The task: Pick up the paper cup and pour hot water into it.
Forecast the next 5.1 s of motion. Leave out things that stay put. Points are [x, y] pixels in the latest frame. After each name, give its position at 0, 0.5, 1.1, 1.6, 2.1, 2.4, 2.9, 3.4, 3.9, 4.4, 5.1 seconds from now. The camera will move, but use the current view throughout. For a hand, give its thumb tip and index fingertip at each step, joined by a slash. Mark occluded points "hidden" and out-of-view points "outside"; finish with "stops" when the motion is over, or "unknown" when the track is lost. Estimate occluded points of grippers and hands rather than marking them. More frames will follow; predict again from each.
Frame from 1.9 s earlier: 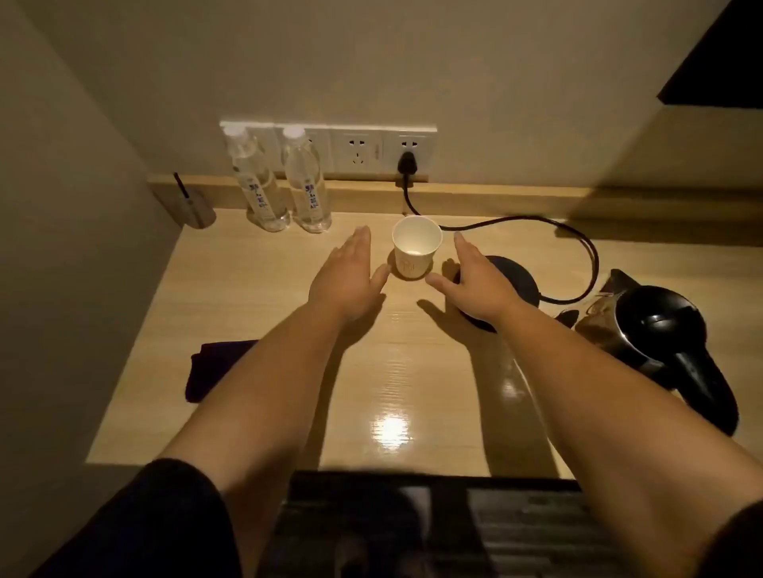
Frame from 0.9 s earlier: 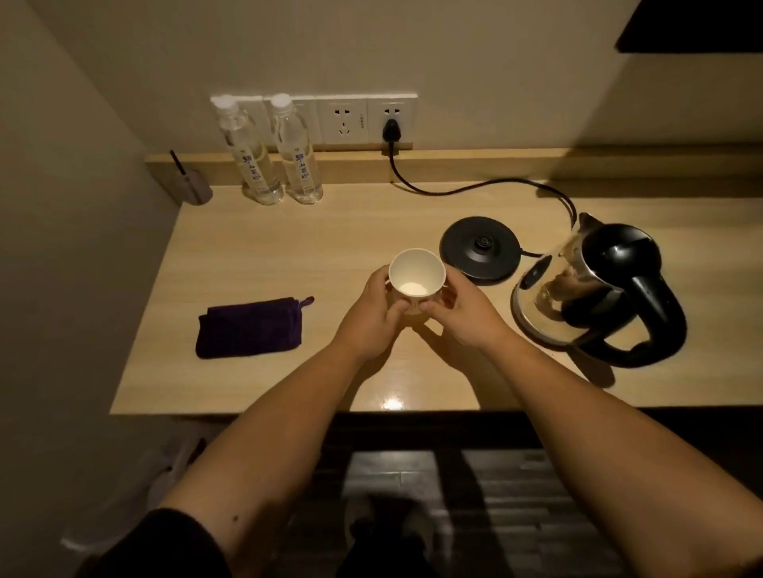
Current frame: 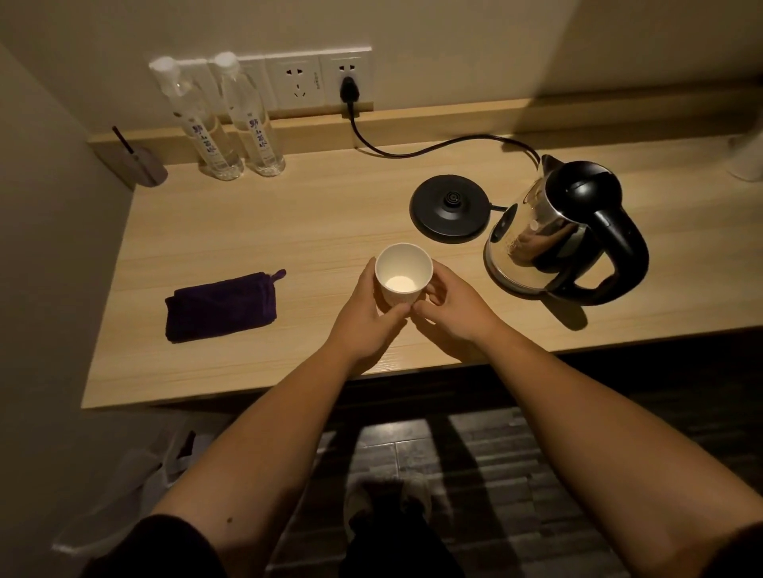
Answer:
steel electric kettle with black handle: [560, 232] [560, 232] [558, 231] [525, 238] [504, 268] [504, 262] [521, 257] [524, 253] [529, 252] stops
left hand: [411, 304]/[384, 255] [424, 301]/[398, 261] stops
right hand: [405, 302]/[417, 256] [521, 287]/[521, 259] [594, 251]/[617, 238] [574, 244]/[601, 215] [503, 254]/[503, 216] [484, 239]/[486, 206] [475, 234]/[478, 203] [475, 230]/[476, 197] stops

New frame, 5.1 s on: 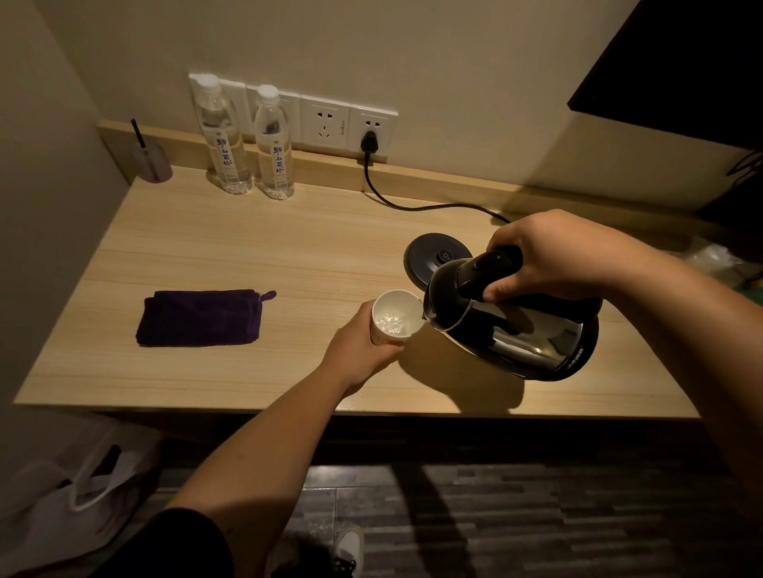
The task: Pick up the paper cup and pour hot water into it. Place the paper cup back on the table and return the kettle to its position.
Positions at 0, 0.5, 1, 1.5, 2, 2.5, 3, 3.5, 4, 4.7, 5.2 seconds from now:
white paper cup: [397, 318] [397, 317] [397, 318] [397, 318] [400, 319] [381, 283] [344, 192] stops
steel electric kettle with black handle: [513, 317] [501, 323] [522, 331] [535, 323] [538, 325] [538, 325] [538, 325] [538, 325] [538, 325] [538, 325] [528, 320]
left hand: [404, 346]/[386, 302] [404, 346]/[386, 301] [411, 345]/[388, 302] [408, 347]/[389, 302] [409, 348]/[388, 297] [388, 303]/[374, 263] [340, 209]/[337, 176] [341, 201]/[335, 168] [333, 241]/[317, 214] [377, 331]/[359, 298] [381, 333]/[361, 300]
right hand: [480, 290]/[482, 260] [495, 302]/[496, 273] [568, 341]/[580, 324] [580, 342]/[601, 327] [421, 351]/[435, 310] [380, 310]/[388, 271] [344, 211]/[354, 177] [343, 201]/[355, 170] [369, 223]/[383, 197] [496, 351]/[486, 333] [578, 345]/[601, 329]

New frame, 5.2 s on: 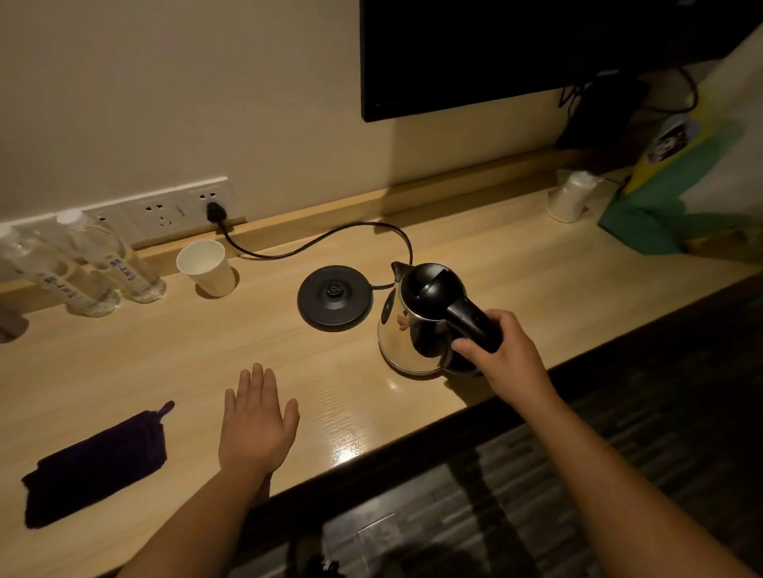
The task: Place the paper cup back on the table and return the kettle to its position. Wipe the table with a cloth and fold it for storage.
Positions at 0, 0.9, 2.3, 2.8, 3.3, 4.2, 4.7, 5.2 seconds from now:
steel electric kettle with black handle: [429, 319] [414, 298] [348, 268] [345, 266] [347, 277] stops
purple cloth: [95, 467] [95, 467] [95, 467] [95, 467] [95, 467] [95, 467] [99, 467] [164, 522]
left hand: [290, 397]/[265, 370] [289, 397]/[265, 369] [292, 401]/[268, 378] [288, 392]/[263, 365] [198, 414]/[162, 385] outside outside outside
right hand: [454, 341]/[475, 314] [437, 316]/[448, 307] [347, 271]/[360, 263] [345, 274]/[369, 233] [254, 398]/[258, 344] [5, 544]/[26, 472] [40, 526]/[35, 467] outside/[104, 539]

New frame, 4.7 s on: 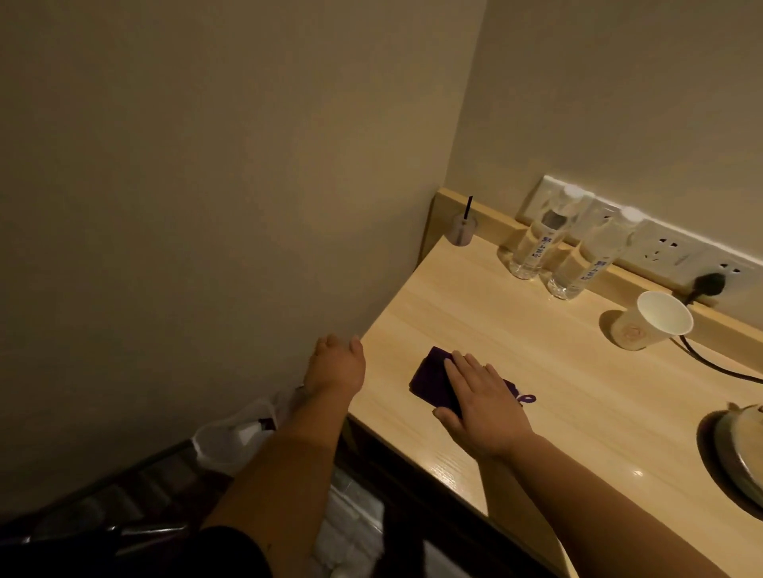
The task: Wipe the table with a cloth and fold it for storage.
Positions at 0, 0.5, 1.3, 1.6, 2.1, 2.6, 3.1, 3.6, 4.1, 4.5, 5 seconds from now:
purple cloth: [447, 381] [445, 462] [447, 250] [428, 276] [405, 434] [504, 311] [482, 327] [502, 506] [540, 325] [535, 422] [583, 573]
left hand: [352, 336]/[333, 346] [360, 336]/[354, 375] [360, 335]/[351, 361] [360, 336]/[347, 360] [359, 334]/[349, 366] [360, 336]/[353, 373] [357, 334]/[348, 368] stops
right hand: [435, 403]/[447, 356] [428, 524]/[435, 443] [448, 265]/[451, 244] [428, 290]/[429, 267] [413, 476]/[395, 432] [510, 301]/[496, 299] [484, 351]/[482, 326] [526, 526]/[506, 494] [551, 340]/[551, 314] [530, 448]/[522, 414] [629, 548]/[591, 532]

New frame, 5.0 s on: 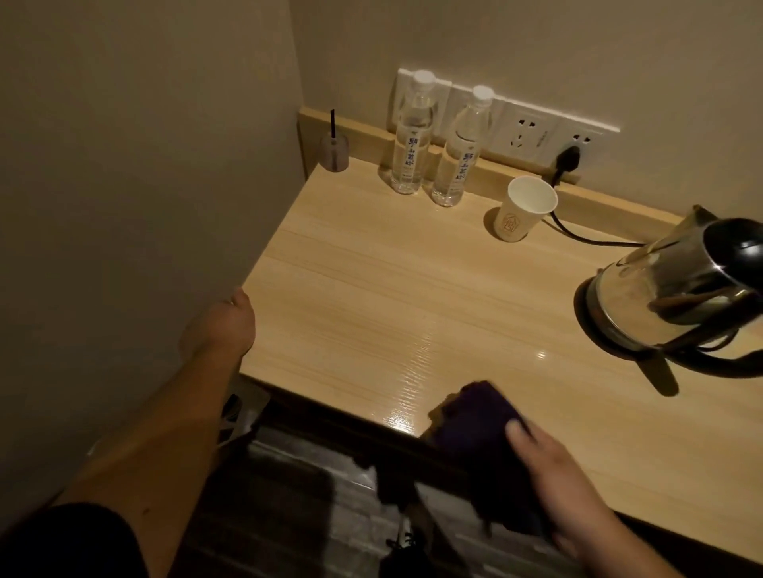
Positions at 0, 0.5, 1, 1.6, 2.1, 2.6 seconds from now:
purple cloth: [486, 450] [490, 274] [498, 418] outside [472, 524] [404, 327]
left hand: [236, 288]/[230, 327] [233, 287]/[228, 324] [233, 289]/[221, 318] [285, 342]/[254, 313] [422, 476]/[423, 440] [349, 298]/[358, 294]
right hand: [507, 414]/[480, 411] [490, 291]/[486, 261] [492, 456]/[484, 408] [481, 563]/[454, 557] [481, 505]/[470, 461] [450, 334]/[448, 324]

